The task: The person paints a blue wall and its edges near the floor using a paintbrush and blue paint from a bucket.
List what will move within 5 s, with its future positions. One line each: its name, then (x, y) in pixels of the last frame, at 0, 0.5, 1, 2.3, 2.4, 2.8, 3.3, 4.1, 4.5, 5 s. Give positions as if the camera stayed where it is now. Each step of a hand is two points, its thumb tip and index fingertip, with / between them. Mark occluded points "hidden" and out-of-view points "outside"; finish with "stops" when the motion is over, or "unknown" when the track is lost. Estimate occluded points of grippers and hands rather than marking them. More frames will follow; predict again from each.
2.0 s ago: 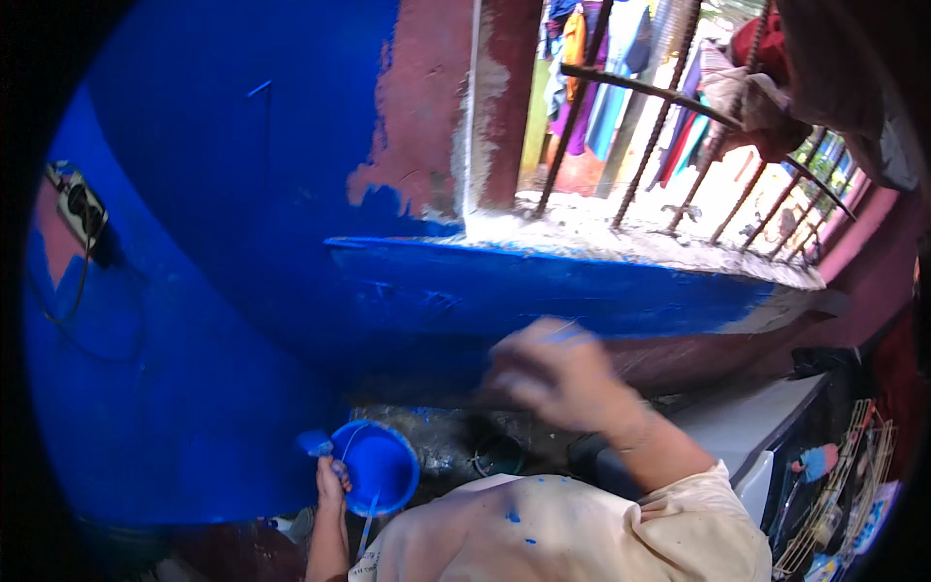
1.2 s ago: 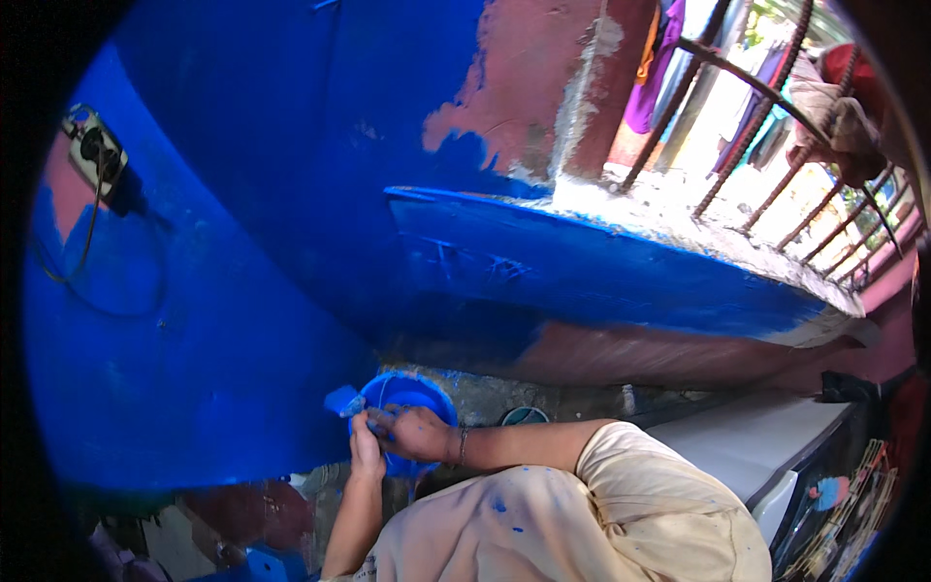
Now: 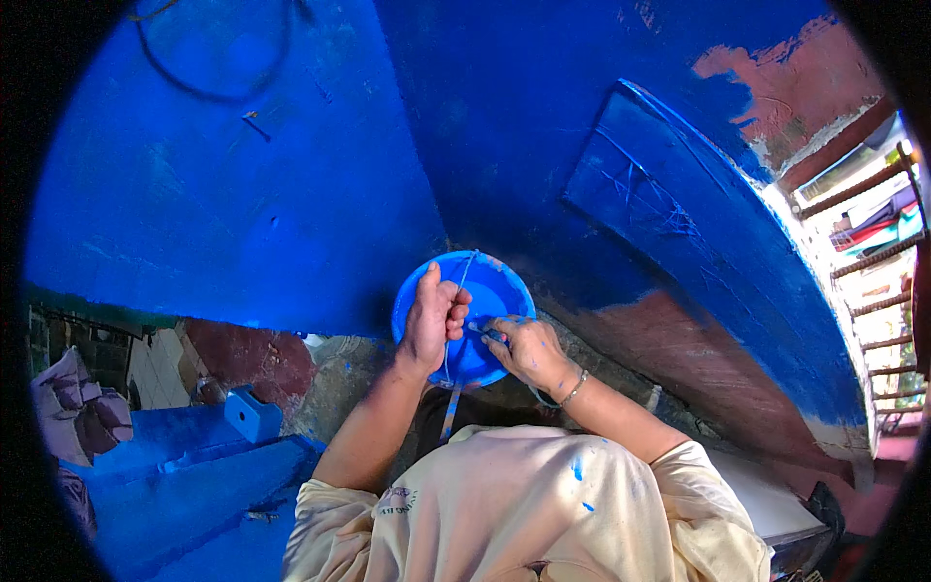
blue paint bucket: (465, 316) (461, 326) (455, 320) (481, 314) (480, 317) (467, 325) (482, 322) (496, 337) (489, 318) (440, 304)
blue paintbrush: (486, 330) (499, 319) (524, 325) (512, 339) (508, 343) (505, 356) (526, 350) (562, 354) (623, 363) (818, 483)
left hand: (430, 262)/(465, 302) (429, 268)/(468, 305) (428, 264)/(461, 306) (439, 270)/(455, 313) (440, 274)/(454, 317) (428, 285)/(442, 323) (426, 264)/(439, 306) (444, 257)/(450, 303) (416, 234)/(428, 279) (383, 225)/(386, 259)
right hand: (491, 343)/(491, 331) (510, 330)/(510, 318) (552, 317)/(545, 322) (517, 344)/(518, 338) (514, 348)/(513, 343) (522, 359)/(515, 360) (534, 358)/(536, 358) (567, 365)/(561, 359) (652, 368)/(634, 367) (808, 504)/(807, 503)

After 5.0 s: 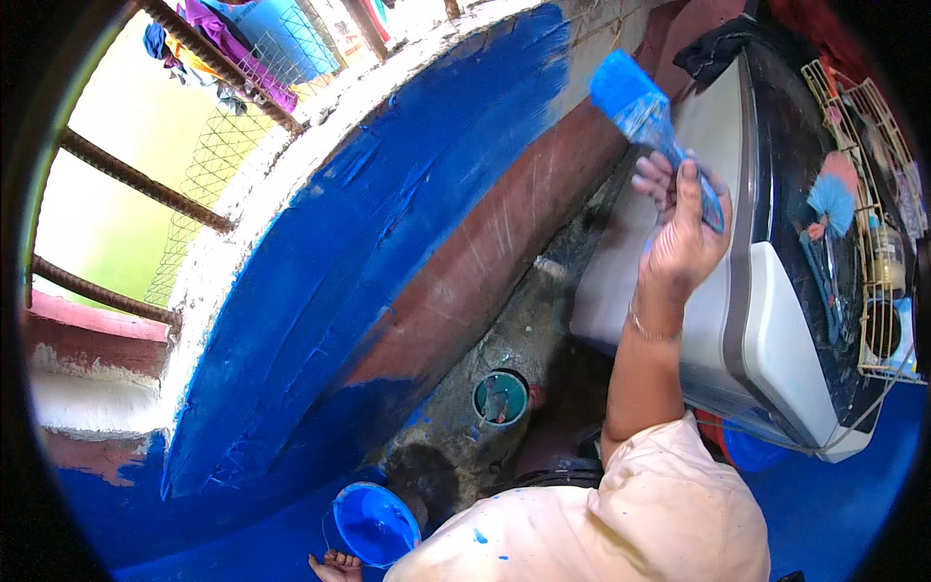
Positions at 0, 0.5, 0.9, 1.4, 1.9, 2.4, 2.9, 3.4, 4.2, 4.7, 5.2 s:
blue paint bucket: (377, 524) (383, 529) (385, 523) (382, 515) (390, 515) (388, 520) (390, 520) (389, 522) (386, 518) (392, 510) (394, 505)
blue paintbrush: (655, 131) (537, 120) (550, 128) (625, 55) (652, 44) (514, 181) (637, 56) (634, 90) (617, 77) (624, 71) (616, 79)
left hand: (307, 554)/(330, 560) (320, 564)/(341, 569) (319, 559)/(342, 560) (317, 554)/(340, 555) (325, 551)/(348, 555) (330, 555)/(351, 558) (329, 558)/(353, 560) (330, 557)/(352, 561) (327, 553)/(349, 561) (328, 542)/(350, 547) (331, 538)/(353, 544)
right hand: (688, 164)/(689, 155) (536, 147)/(556, 129) (588, 145)/(586, 134) (634, 70)/(636, 66) (657, 60)/(662, 56) (562, 211)/(566, 187) (645, 71)/(651, 68) (645, 112)/(652, 105) (620, 90)/(622, 85) (620, 84)/(627, 78) (615, 91)/(620, 86)

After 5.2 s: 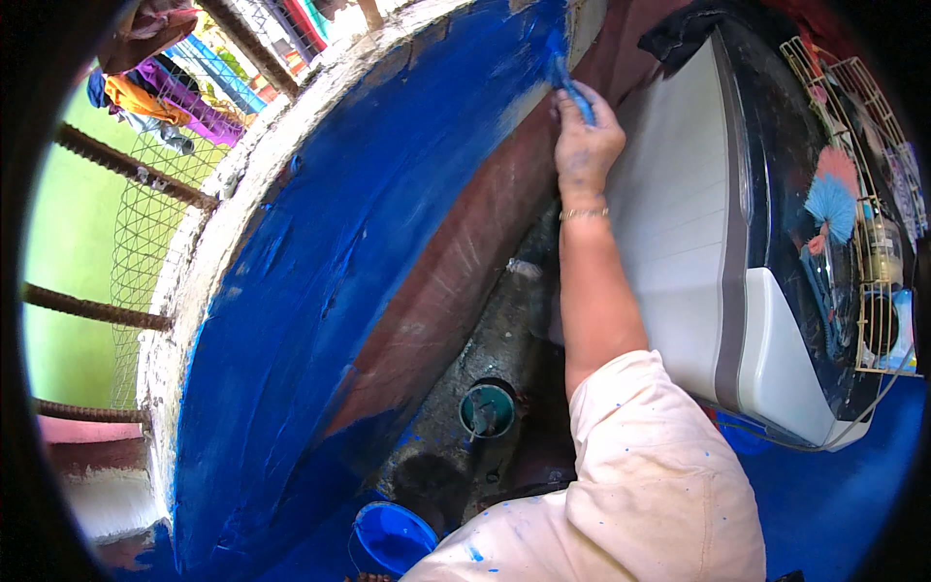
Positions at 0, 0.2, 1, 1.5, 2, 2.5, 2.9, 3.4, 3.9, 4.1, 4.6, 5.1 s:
blue paint bucket: (396, 537) (393, 542) (393, 549) (395, 537) (397, 540) (398, 546) (399, 540) (401, 533) (395, 543) (391, 547) (392, 549) (397, 559)
blue paintbrush: (566, 79) (463, 209) (550, 110) (571, 102) (546, 156) (565, 119) (558, 100) (545, 123) (438, 296) (546, 160) (361, 452) (370, 354)
left hand: (342, 577)/(363, 580) outside outside (346, 574)/(362, 573) (339, 573)/(360, 577) (348, 579)/(362, 576) (347, 574)/(361, 569) (348, 570)/(360, 565) (340, 577)/(358, 580) (336, 580)/outside outside outside
right hand: (565, 93)/(571, 86) (477, 257)/(482, 225) (553, 125)/(559, 118) (582, 116)/(584, 109) (603, 186)/(590, 175) (587, 134)/(586, 129) (558, 113)/(562, 109) (547, 139)/(552, 131) (472, 316)/(466, 298) (563, 182)/(565, 168) (405, 475)/(385, 468) (408, 415)/(390, 402)

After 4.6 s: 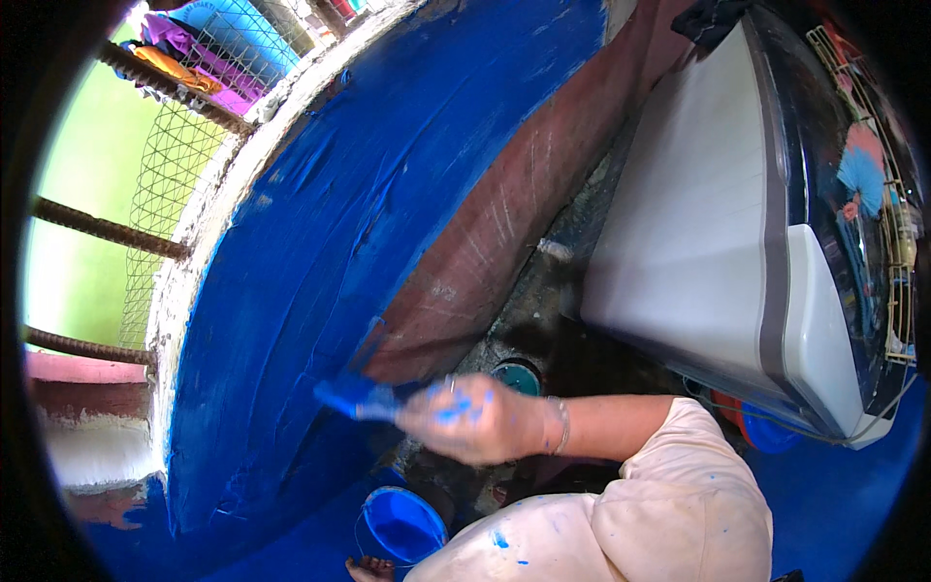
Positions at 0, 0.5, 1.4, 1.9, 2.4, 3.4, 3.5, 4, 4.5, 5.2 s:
blue paint bucket: (404, 524) (408, 535) (411, 538) (411, 542) (414, 536) (411, 522) (414, 518) (411, 526) (411, 525) (407, 517)
blue paintbrush: (387, 406) (409, 291) (388, 418) (434, 363) (579, 124) (529, 169) (489, 252) (516, 217) (558, 161) (502, 245)
left hand: (345, 558)/(365, 565) (351, 568)/(370, 575) (358, 572)/(376, 580) (361, 578)/outside (359, 572)/(375, 572) (358, 557)/(370, 554) (358, 553)/(370, 548) (356, 557)/(368, 551) (354, 555)/(367, 549) (348, 550)/(362, 550)
right hand: (431, 435)/(411, 424) (444, 363)/(426, 345) (426, 446)/(409, 435) (477, 392)/(469, 372) (596, 135)/(599, 130) (528, 201)/(535, 182) (511, 294)/(510, 267) (551, 221)/(547, 208) (590, 178)/(573, 178) (538, 261)/(534, 249)

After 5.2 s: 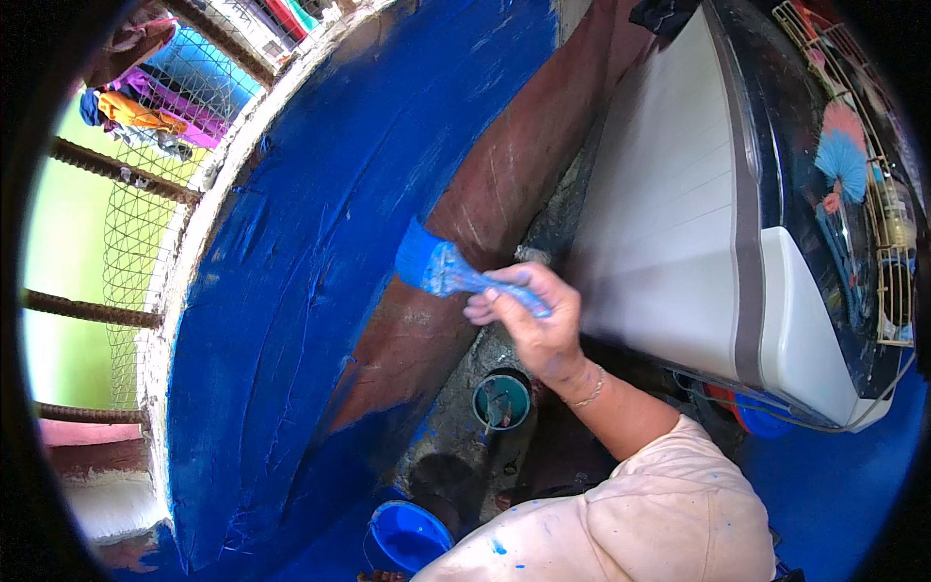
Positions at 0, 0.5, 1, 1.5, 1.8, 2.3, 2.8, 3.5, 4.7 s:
blue paint bucket: (410, 535) (412, 535) (416, 537) (415, 542) (416, 543) (416, 543) (415, 537) (441, 510) (482, 392)
blue paintbrush: (458, 275) (408, 374) (395, 392) (471, 228) (421, 354) (365, 365) (397, 427) (448, 500) (492, 407)
left hand: (356, 572)/(370, 571) (362, 572)/(379, 578) (364, 573)/(382, 578) (365, 574)/(383, 581) (367, 574)/(383, 581) (367, 577)/outside (368, 563)/(386, 571) (400, 526)/(409, 539) (459, 401)/(458, 422)
right hand: (497, 287)/(492, 275) (453, 389)/(444, 365) (430, 426)/(417, 403) (483, 265)/(490, 240) (456, 383)/(449, 364) (411, 419)/(395, 415) (419, 453)/(416, 438) (463, 497)/(458, 486) (494, 421)/(493, 414)

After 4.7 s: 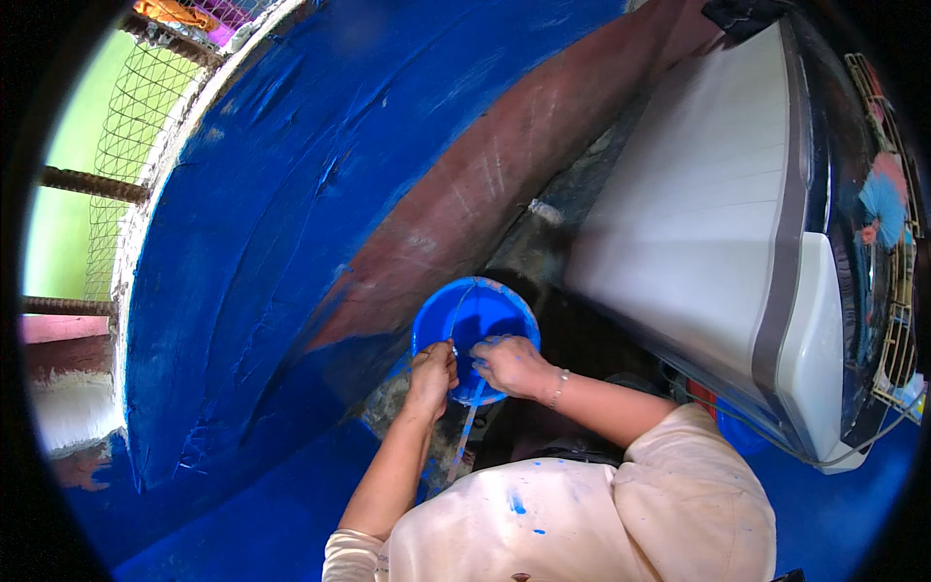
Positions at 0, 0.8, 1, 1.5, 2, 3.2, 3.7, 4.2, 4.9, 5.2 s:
blue paint bucket: (476, 333) (455, 366) (446, 396) (422, 410) (429, 411) (433, 397) (443, 386) stops
blue paintbrush: (482, 352) (501, 366) (483, 394) (451, 411) (435, 420) (462, 397) (459, 389) (453, 397) (372, 345) (395, 310)
left hand: (449, 339)/(444, 360) (431, 369)/(427, 389) (417, 397)/(411, 416) (402, 419)/(399, 436) (392, 438)/(396, 451) (408, 419)/(412, 428) (429, 406)/(434, 409) (424, 428)/(416, 425) (471, 499)/(456, 489) (472, 492)/(457, 483)
right hand: (481, 366)/(481, 360) (504, 368)/(507, 363) (482, 400)/(489, 392) (457, 418)/(460, 409) (442, 424)/(442, 421) (467, 408)/(469, 399) (458, 389)/(469, 387) (460, 395)/(464, 393) (392, 373)/(394, 359) (410, 338)/(409, 327)

